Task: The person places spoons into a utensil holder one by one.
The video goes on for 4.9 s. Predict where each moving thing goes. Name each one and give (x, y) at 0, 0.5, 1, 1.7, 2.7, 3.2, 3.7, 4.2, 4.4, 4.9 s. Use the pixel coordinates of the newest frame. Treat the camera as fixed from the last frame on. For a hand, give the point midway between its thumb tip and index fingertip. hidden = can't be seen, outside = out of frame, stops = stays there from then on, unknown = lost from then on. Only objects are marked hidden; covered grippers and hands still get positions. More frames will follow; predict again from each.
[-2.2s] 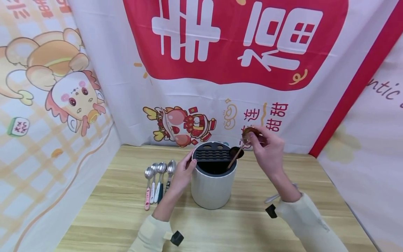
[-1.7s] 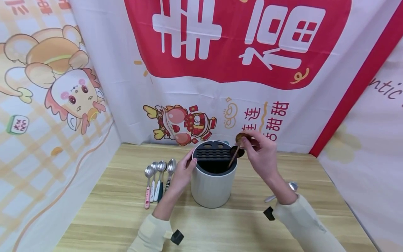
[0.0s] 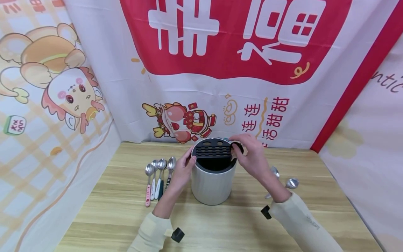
silver metal spoon: (285, 188) (285, 188) (285, 188) (285, 188) (285, 188) (281, 189) (282, 189) (284, 192) (290, 196) (291, 195)
right hand: (228, 142) (245, 141) (261, 145) (277, 153) (288, 169) (286, 177) (287, 179) (288, 178) stops

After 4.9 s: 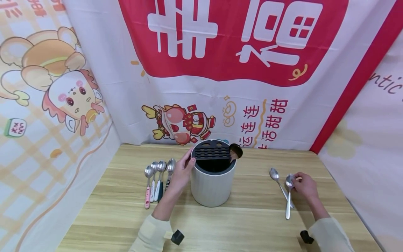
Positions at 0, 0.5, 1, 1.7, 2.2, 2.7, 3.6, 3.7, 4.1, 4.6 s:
silver metal spoon: (289, 196) (289, 191) (286, 184) (280, 176) (279, 170) (275, 166) (268, 160) (268, 159) (263, 157) (258, 152)
right hand: (289, 179) (288, 175) (286, 167) (284, 157) (283, 153) (279, 150) (275, 144) (275, 143) (272, 139) (267, 134)

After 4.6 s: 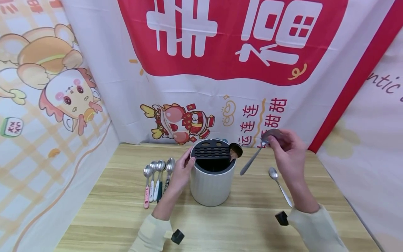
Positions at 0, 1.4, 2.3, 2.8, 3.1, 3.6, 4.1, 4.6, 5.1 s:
silver metal spoon: (258, 151) (236, 147) (226, 154) (232, 153) stops
right hand: (267, 134) (238, 135) (224, 149) (230, 147) (239, 146) (252, 148) (262, 152) (265, 156) (269, 161)

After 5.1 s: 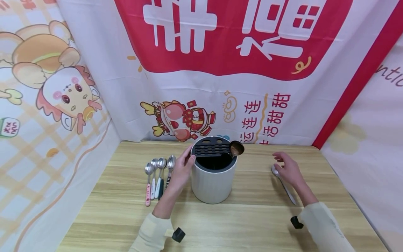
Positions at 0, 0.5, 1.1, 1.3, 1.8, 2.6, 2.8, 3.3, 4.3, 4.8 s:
silver metal spoon: (283, 184) (283, 184) (282, 185) (282, 186) (283, 185) (282, 176) (281, 173) (278, 167) (268, 157) (258, 151)
right hand: (271, 159) (271, 167) (274, 171) (275, 171) (277, 168) (281, 158) (281, 155) (280, 149) (273, 138) (263, 133)

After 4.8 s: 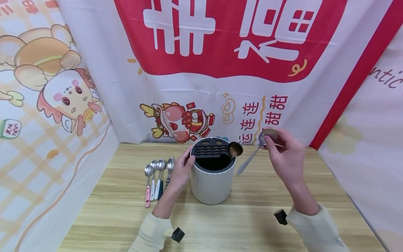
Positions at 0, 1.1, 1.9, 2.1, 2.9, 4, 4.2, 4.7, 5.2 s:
silver metal spoon: (256, 150) (232, 151) (227, 158) (227, 158) (228, 156) hidden hidden hidden hidden
right hand: (261, 133) (234, 139) (219, 155) (219, 156) (246, 154) (228, 155) stops

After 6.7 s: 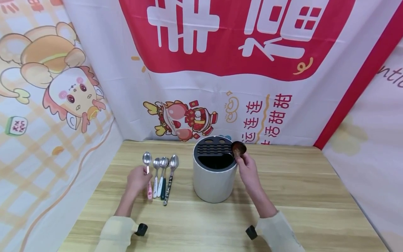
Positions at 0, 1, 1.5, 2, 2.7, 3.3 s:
pink-handled spoon: (149, 176) (175, 160) (187, 149) (187, 148) (197, 141) (214, 140)
left hand: (148, 175) (160, 160) (166, 155) (173, 149) (190, 138) (203, 138)

